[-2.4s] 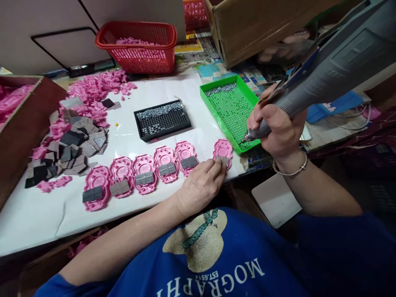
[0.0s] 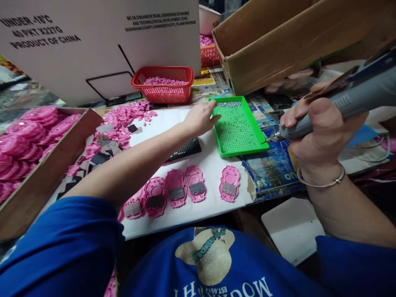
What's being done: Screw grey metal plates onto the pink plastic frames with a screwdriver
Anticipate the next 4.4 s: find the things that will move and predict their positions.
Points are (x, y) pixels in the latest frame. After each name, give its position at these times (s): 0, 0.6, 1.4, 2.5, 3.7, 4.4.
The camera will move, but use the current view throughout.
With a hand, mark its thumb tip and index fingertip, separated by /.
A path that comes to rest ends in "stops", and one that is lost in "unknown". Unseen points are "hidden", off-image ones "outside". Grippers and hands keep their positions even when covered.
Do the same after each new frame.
grey electric screwdriver: (343, 103) (320, 102) (277, 89) (273, 75) (261, 82) (258, 97)
green screw tray: (237, 125) (229, 122) (226, 131) (210, 136) (215, 134) (215, 134)
left hand: (216, 116)/(216, 109) (210, 112)/(216, 101) (215, 114)/(225, 110) (194, 161)/(192, 156) (226, 191)/(231, 178) (226, 193)/(232, 180)
right hand: (308, 103)/(316, 90) (288, 107)/(298, 93) (255, 97)/(261, 84) (215, 106)/(228, 102) (233, 101)/(233, 95) (233, 107)/(236, 103)

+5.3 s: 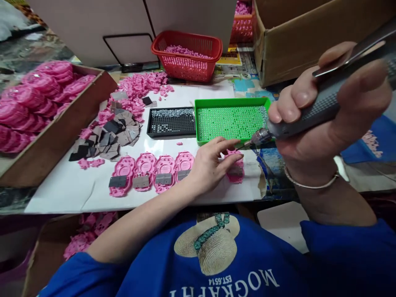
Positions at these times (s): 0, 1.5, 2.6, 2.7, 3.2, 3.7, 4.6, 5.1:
grey electric screwdriver: (331, 97) (358, 125) (355, 129) (357, 131) (365, 139) (360, 149) (306, 143) (285, 138)
left hand: (241, 155)/(242, 144) (240, 165)/(234, 167) (230, 165)/(233, 163) (230, 165)/(235, 161) (235, 167)/(234, 169) (233, 167)/(231, 171) (236, 196)/(236, 194) (240, 195)/(235, 193)

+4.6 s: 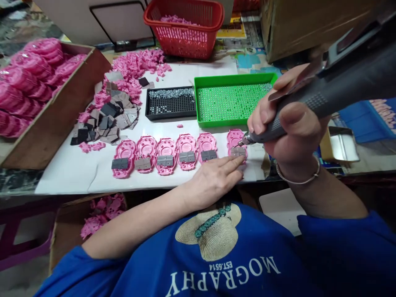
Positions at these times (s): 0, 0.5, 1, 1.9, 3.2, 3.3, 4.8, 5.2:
grey electric screwdriver: (325, 92) (297, 94) (299, 80) (332, 103) (326, 103) (325, 103) (290, 92) hidden
left hand: (239, 175)/(238, 175) (242, 174)/(238, 174) (242, 173)/(240, 171) (233, 155)/(233, 153) (231, 153)/(229, 154) (231, 153)/(229, 155) (247, 170)/(250, 177) (232, 168)/(231, 139)
right hand: (284, 107)/(282, 87) (251, 121)/(257, 107) (232, 121)/(240, 115) unknown

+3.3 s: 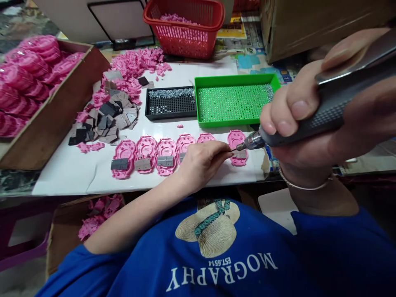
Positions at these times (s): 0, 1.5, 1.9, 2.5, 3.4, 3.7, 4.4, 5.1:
grey electric screwdriver: (331, 107) (293, 95) hidden hidden (246, 116) (248, 116) (238, 116) (240, 115)
pink frame with dark grey plate: (207, 142) (207, 142) (207, 142) (207, 142) (207, 150) stops
left hand: (232, 154)/(230, 155) (248, 171)/(250, 177) (233, 169)/(232, 140) (217, 169)/(218, 136) (202, 163)/(208, 159) (203, 162)/(210, 158) stops

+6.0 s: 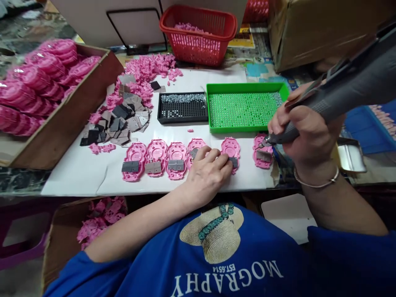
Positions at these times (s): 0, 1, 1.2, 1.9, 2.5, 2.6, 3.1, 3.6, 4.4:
grey electric screwdriver: (334, 92) (307, 47) (308, 44) (297, 103) (291, 142) (291, 142) (287, 144) (284, 139) hidden
left hand: (227, 164)/(231, 163) (224, 167)/(230, 163) (224, 167)/(230, 163) (227, 166)/(230, 164) (225, 165)/(231, 162) (225, 165)/(231, 161) (222, 164)/(232, 154) (221, 163)/(231, 153) (228, 166)/(230, 165)
right hand: (289, 110)/(298, 99) (260, 65)/(266, 61) (259, 65)/(266, 63) (311, 49)/(297, 65) (300, 124)/(284, 119) (278, 129)/(280, 117) (289, 134)/(280, 120) (264, 144)/(268, 125) unknown

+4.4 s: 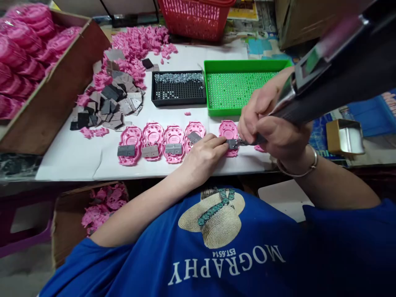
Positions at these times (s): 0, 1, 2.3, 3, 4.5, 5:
grey electric screwdriver: hidden (319, 88) outside outside outside outside
left hand: (226, 150)/(228, 148) (225, 148)/(227, 148) (231, 151)/(234, 149) (229, 151)/(235, 147) (235, 164)/(234, 160) (234, 171)/(239, 164)

